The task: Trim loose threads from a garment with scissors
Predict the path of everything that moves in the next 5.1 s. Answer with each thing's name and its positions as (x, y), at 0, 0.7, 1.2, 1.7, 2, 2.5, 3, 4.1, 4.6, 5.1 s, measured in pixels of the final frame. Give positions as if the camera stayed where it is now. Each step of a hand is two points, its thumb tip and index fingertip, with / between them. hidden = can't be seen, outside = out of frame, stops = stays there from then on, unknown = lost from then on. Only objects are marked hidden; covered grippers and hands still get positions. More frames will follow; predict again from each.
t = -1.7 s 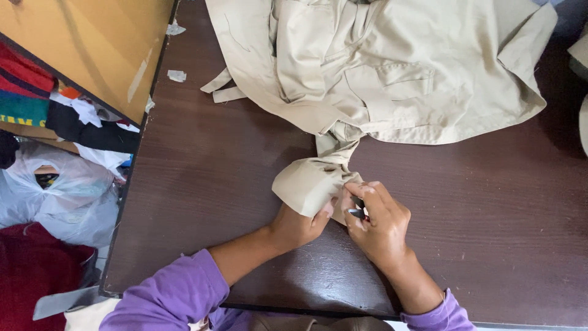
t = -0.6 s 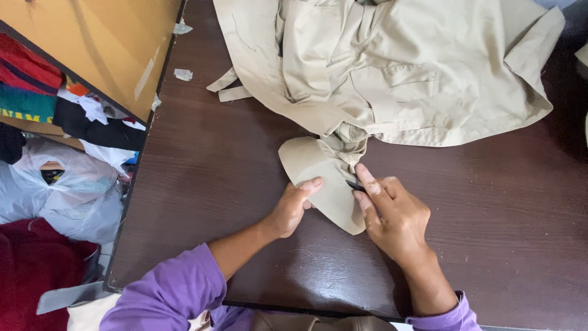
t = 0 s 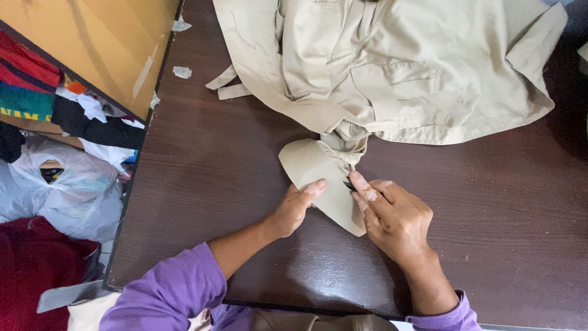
black and red thread snips: (352, 186) (353, 188) (349, 184) (390, 180) (370, 185) (369, 194) (375, 195) (343, 196) (342, 191) (349, 193)
left hand: (329, 182)/(337, 191) (326, 181)/(340, 179) (328, 184)/(343, 180) (296, 147)/(324, 152) (316, 171)/(330, 163) (344, 192)/(336, 170) (324, 171)/(327, 160) (321, 181)/(326, 182) (322, 193)/(337, 185) (323, 169)/(316, 170)
right hand: (360, 192)/(354, 178) (361, 196)/(355, 182) (361, 194)/(353, 183) (369, 179)/(371, 162) (349, 187)/(357, 162) (346, 192)/(355, 165) (351, 193)/(349, 186) (334, 200)/(340, 190) (334, 196)/(337, 188) (340, 196)/(347, 187)

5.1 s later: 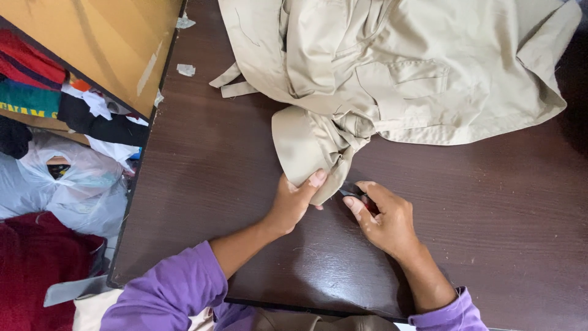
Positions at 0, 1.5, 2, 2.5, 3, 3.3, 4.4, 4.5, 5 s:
black and red thread snips: (355, 195) (370, 190) (373, 191) (361, 218) (369, 195) (360, 195) (359, 190) stops
left hand: (328, 171)/(321, 172) (337, 194)/(330, 205) (344, 209)/(345, 201) (340, 204)/(347, 194) (337, 191)/(342, 183) (333, 187)/(340, 178) (333, 185)/(343, 176) (332, 183)/(343, 173) (333, 187)/(344, 179)
right hand: (345, 199)/(352, 189) (355, 193)/(352, 197) (359, 193)/(356, 205) (354, 205)/(349, 200) (357, 193)/(366, 183) (348, 199)/(360, 191) (353, 195)/(359, 191) stops

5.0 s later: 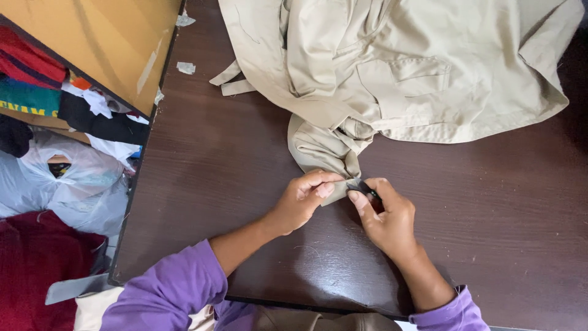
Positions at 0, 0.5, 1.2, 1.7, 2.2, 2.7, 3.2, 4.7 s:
black and red thread snips: (364, 188) (359, 189) (358, 192) (374, 189) (397, 174) (391, 173) (388, 178) (387, 179)
left hand: (334, 184)/(345, 176) (335, 188)/(346, 180) (333, 185)/(343, 178) (330, 183)/(340, 176) (305, 154)/(314, 143) (345, 225)/(347, 225) (304, 147)/(297, 133) (345, 191)/(350, 179)
right hand: (353, 192)/(361, 188) (353, 191)/(360, 189) (349, 197)/(357, 190) (365, 183)/(363, 177) (371, 170)/(386, 147) (373, 172)/(370, 154) (367, 179)/(368, 159) (362, 192)/(358, 181)

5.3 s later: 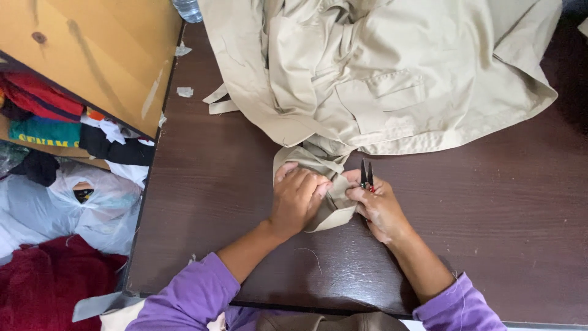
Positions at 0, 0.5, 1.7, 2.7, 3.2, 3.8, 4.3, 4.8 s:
beige shirt: (363, 83) (359, 86) (361, 86) (361, 85) (359, 85) (355, 89) (354, 89) (350, 85)
black and red thread snips: (367, 177) (353, 189) (335, 194) (356, 186) (358, 183) (329, 197) (327, 193) (340, 189)
left hand: (331, 186)/(327, 183) (329, 186)/(324, 187) (329, 189)/(321, 191) (316, 185)/(316, 185) (328, 189)/(327, 188) (320, 192)/(316, 192) (321, 195)/(316, 194) (310, 197)/(309, 205)
right hand: (344, 192)/(339, 181) (343, 198)/(345, 176) (346, 209)/(340, 202) (344, 192)/(350, 173) (343, 195)/(341, 193) (344, 207)/(340, 203) (346, 208)/(339, 202) (336, 200)/(333, 184)

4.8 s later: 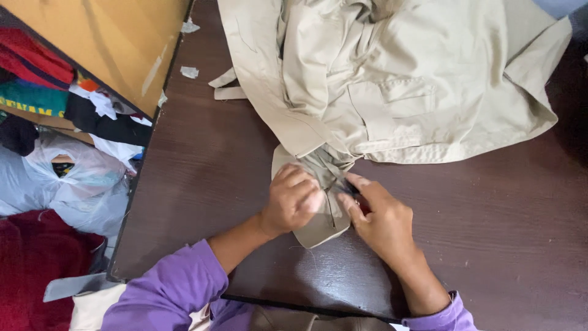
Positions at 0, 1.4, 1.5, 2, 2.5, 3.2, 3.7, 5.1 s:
beige shirt: (372, 85) (361, 52) (366, 65) (372, 65) (379, 68) (371, 76) stops
black and red thread snips: (349, 188) (378, 246) (385, 236) (473, 129) (364, 163) (364, 160) (363, 161) (400, 150)
left hand: (319, 193)/(315, 201) (210, 36)/(199, 38) (249, 67)/(252, 77) (316, 128)/(320, 137) (330, 135)/(336, 137) (333, 133)/(340, 133) (330, 136)/(337, 135) (252, 155)/(251, 154)
right hand: (344, 199)/(343, 183) (384, 251)/(367, 227) (383, 238)/(373, 219) (466, 139)/(474, 131) (348, 164)/(340, 168) (343, 163)/(339, 168) (341, 171)/(340, 170) (394, 157)/(406, 151)

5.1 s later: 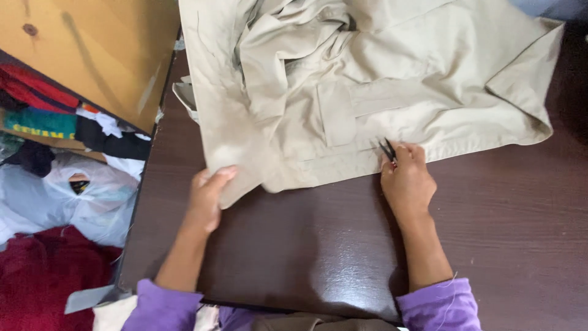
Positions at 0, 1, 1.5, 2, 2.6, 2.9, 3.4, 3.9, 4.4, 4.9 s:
beige shirt: (354, 83) (351, 95) (356, 87) (356, 75) (350, 78) (352, 79) (365, 79) (358, 76) stops
black and red thread snips: (389, 152) (454, 149) (475, 125) (373, 159) (333, 183) (329, 181) (363, 165) (358, 164) (357, 163) (326, 176)
left hand: (237, 167)/(237, 166) (285, 175)/(296, 166) (309, 170)/(322, 146) (324, 156)/(331, 138) (323, 151)/(330, 138) (324, 150)/(331, 138) (325, 152)/(333, 145) (330, 172)/(325, 165) (316, 163)/(315, 164) (315, 165)/(315, 166)
right hand: (383, 159)/(395, 152) (454, 163)/(459, 140) (471, 130)/(481, 119) (361, 169)/(367, 145) (335, 188)/(338, 187) (333, 188)/(344, 194) (345, 173)/(347, 156) (344, 171)/(351, 152) (346, 171)/(354, 153) (326, 183)/(327, 174)

